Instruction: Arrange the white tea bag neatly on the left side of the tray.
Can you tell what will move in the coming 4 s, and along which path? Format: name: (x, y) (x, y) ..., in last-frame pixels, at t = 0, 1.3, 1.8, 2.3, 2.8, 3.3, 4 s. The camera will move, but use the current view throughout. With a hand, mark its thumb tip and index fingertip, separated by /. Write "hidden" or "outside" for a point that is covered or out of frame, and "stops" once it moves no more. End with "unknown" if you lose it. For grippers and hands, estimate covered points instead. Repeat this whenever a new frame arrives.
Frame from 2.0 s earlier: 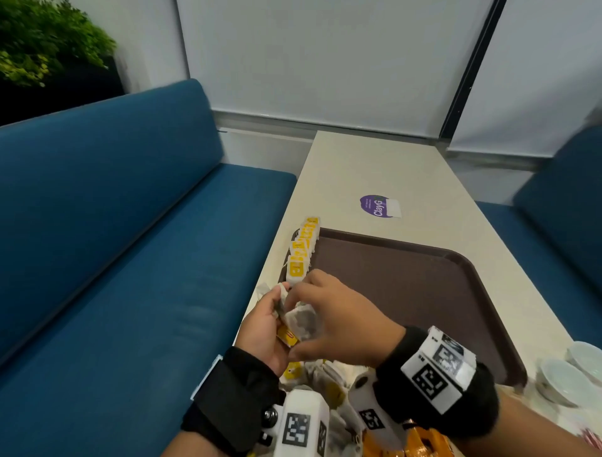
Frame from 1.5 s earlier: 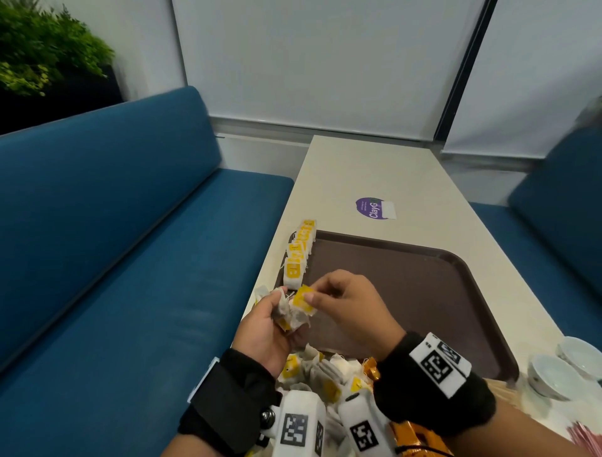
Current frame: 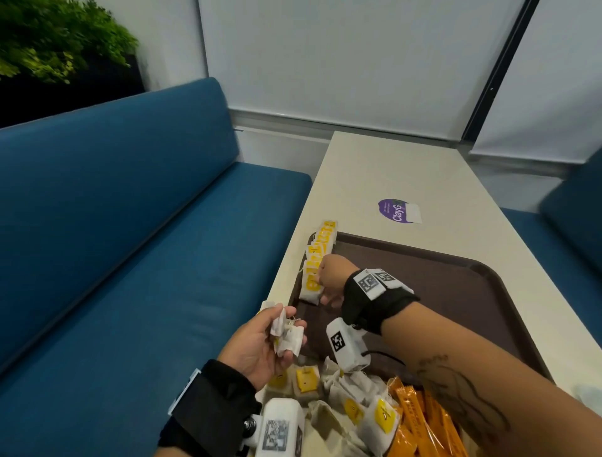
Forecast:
white tea bag with yellow tag: hidden (310, 321) (309, 320) (311, 287) (307, 295) (307, 295) hidden
white tea bag with yellow tag: hidden hidden hidden (288, 336) (291, 331) (307, 333) (312, 305)
left hand: (282, 304)/(297, 311) (313, 308)/(320, 318) (320, 321)/(312, 304) (302, 322)/(293, 307) (302, 338)/(289, 300) (330, 351)/(311, 291) (314, 334)/(312, 317)
right hand: (320, 275)/(320, 276) (318, 322)/(324, 313) (312, 315)/(317, 313) (316, 282)/(316, 280) (307, 277)/(313, 279) (316, 335)/(315, 319) (315, 302)/(323, 300)

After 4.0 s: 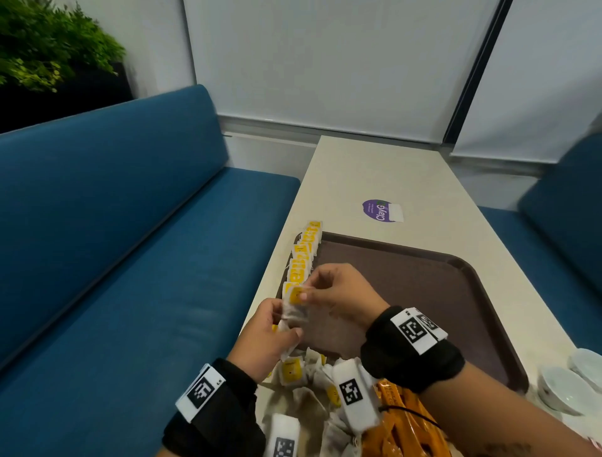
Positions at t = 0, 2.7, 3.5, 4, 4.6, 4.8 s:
bunch of white tea bags: hidden (281, 456) (281, 456) outside outside outside
left hand: (298, 326)/(296, 309) (273, 332)/(275, 315) (223, 353)/(225, 326) outside/(277, 389) outside/(318, 413) outside/(316, 420)
right hand: (298, 295)/(305, 293) (291, 295)/(296, 293) (317, 277)/(312, 268) outside/(312, 400) outside/(319, 416) outside/(324, 419)

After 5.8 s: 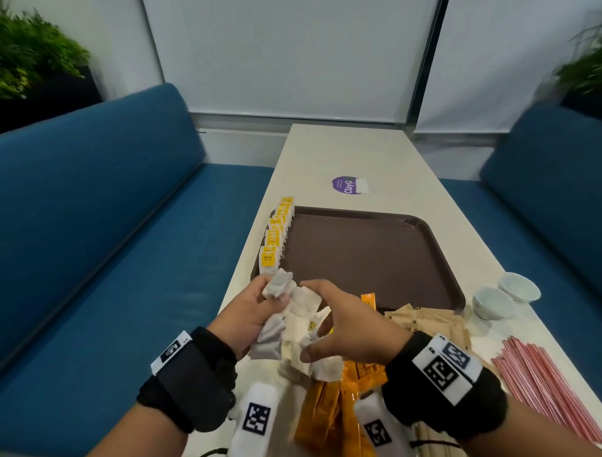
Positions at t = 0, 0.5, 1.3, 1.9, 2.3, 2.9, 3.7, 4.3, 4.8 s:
bunch of white tea bags: (292, 325) (283, 303) (232, 295) (224, 302) (237, 299) (238, 302) (228, 305) (235, 305) (252, 290)
white tea bag with yellow tag: hidden (306, 289) (273, 270) (266, 269) (257, 259) (260, 259) hidden hidden hidden
white tea bag with yellow tag: (279, 283) (280, 273) (236, 273) (231, 279) (247, 275) (253, 273) (263, 269) stops
left hand: (288, 294)/(292, 284) (297, 285)/(305, 268) (253, 286)/(260, 293) (250, 295)/(255, 298) (266, 291)/(274, 290) (271, 280)/(291, 285) (254, 291)/(264, 296) (260, 291)/(267, 296) (285, 273)/(303, 270)
right hand: (297, 354)/(294, 284) (309, 296)/(299, 283) (275, 263)/(275, 260) (263, 262)/(275, 258) (255, 258)/(261, 263) (284, 281)/(274, 277) (270, 270)/(270, 267) (268, 253)/(277, 252) (267, 282)/(281, 274)

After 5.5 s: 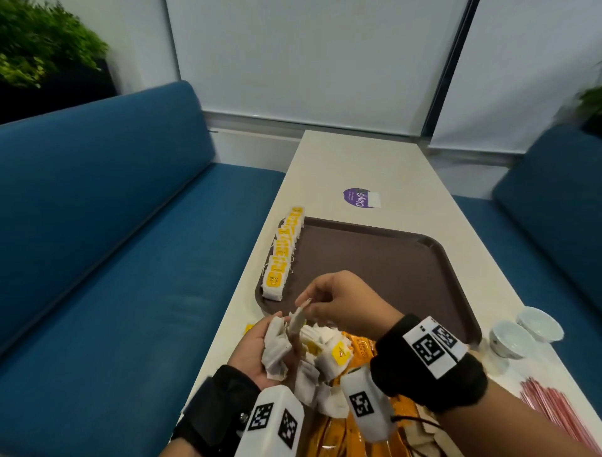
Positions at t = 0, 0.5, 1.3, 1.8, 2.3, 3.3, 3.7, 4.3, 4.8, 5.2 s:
bunch of white tea bags: (277, 347) (231, 330) (252, 324) (287, 329) (288, 318) (274, 284) (281, 280) (290, 277) (289, 281) (282, 292)
white tea bag with yellow tag: (298, 318) (280, 285) (273, 291) (276, 277) stops
white tea bag with yellow tag: hidden hidden hidden (303, 302) (309, 290) (320, 218) (316, 216) (309, 211) stops
white tea bag with yellow tag: hidden hidden hidden hidden hidden hidden hidden hidden (304, 253) (313, 232)
left hand: (291, 313)/(303, 325) (240, 307)/(246, 303) (262, 297)/(270, 303) (291, 295)/(315, 304) (294, 295)/(299, 287) (279, 277)/(287, 275) (284, 276)/(291, 272) (292, 273)/(301, 271) (300, 255)/(300, 269) (291, 274)/(295, 271)
right hand: (307, 307)/(297, 303) (282, 273)/(281, 270) (275, 280)/(272, 270) (302, 313)/(303, 301) (313, 300)/(321, 289) (324, 217)/(323, 215) unknown

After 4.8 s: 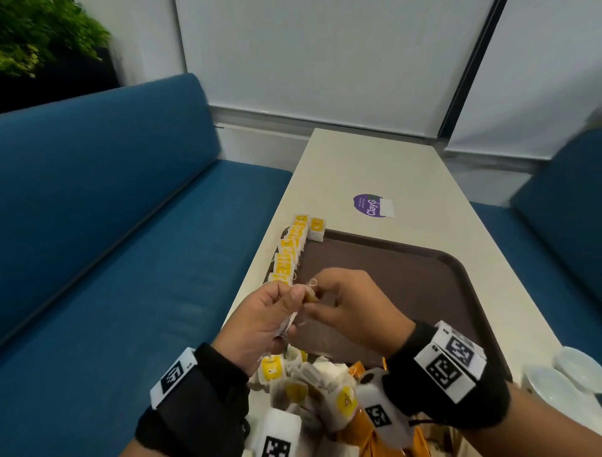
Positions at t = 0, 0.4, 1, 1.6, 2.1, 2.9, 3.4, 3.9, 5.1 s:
bunch of white tea bags: (288, 320) (281, 326) (272, 325) (274, 326) (279, 344) hidden hidden hidden hidden
white tea bag with yellow tag: (308, 294) (319, 261) (318, 232) (313, 233) (313, 233) (313, 233) hidden hidden hidden
white tea bag with yellow tag: hidden hidden hidden hidden (300, 327) (306, 294) (315, 236) stops
white tea bag with yellow tag: hidden hidden hidden hidden hidden (274, 351) (263, 331) (266, 326) (311, 307)
left hand: (303, 289)/(303, 304) (292, 304)/(296, 301) (282, 311)/(288, 303) (277, 312)/(286, 301) (289, 296)/(302, 296) (294, 311)/(310, 314) (271, 307)/(284, 298) (271, 310)/(283, 292) (308, 324)/(302, 326)
right hand: (299, 308)/(304, 302) (322, 260)/(322, 261) (327, 233)/(325, 228) (332, 226)/(336, 216) (292, 322)/(300, 307) (317, 285)/(321, 281) (323, 237)/(323, 238) (318, 228)/(322, 232) (319, 302)/(326, 304)

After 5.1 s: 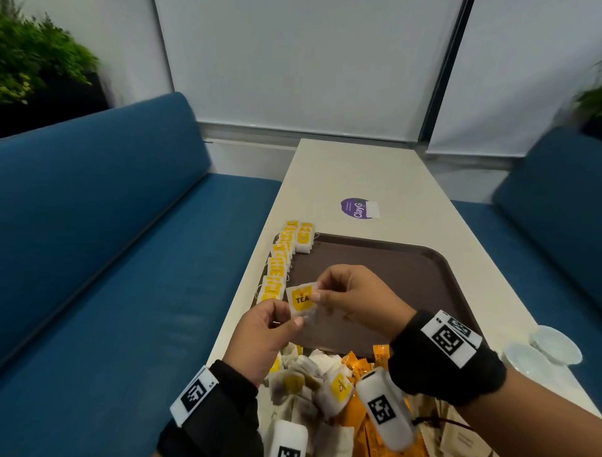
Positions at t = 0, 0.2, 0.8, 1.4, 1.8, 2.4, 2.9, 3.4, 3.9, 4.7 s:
white tea bag with yellow tag: (302, 301) (302, 299) (305, 239) (301, 245) stops
bunch of white tea bags with yellow tags: (310, 382) (310, 382) (310, 382) (310, 382) (310, 382) (307, 388) (311, 375) (300, 373) (281, 367) (294, 349)
bunch of orange stick sachets: (367, 410) (367, 410) (367, 410) (367, 410) (367, 410) (367, 410) (360, 436) outside outside outside
left hand: (300, 317)/(295, 319) (295, 315)/(293, 317) (257, 318)/(259, 304) (251, 324)/(253, 307) (271, 393)/(257, 341) outside/(305, 358) (315, 417)/(318, 362) (306, 405)/(307, 373) (284, 383)/(282, 371) (306, 387)/(313, 329)
right hand: (309, 295)/(314, 295) (302, 304)/(308, 302) (314, 243)/(312, 238) (313, 226)/(320, 221) (333, 368)/(333, 336) (328, 415)/(323, 382) outside outside (345, 417)/(323, 378) (295, 353)/(299, 315)

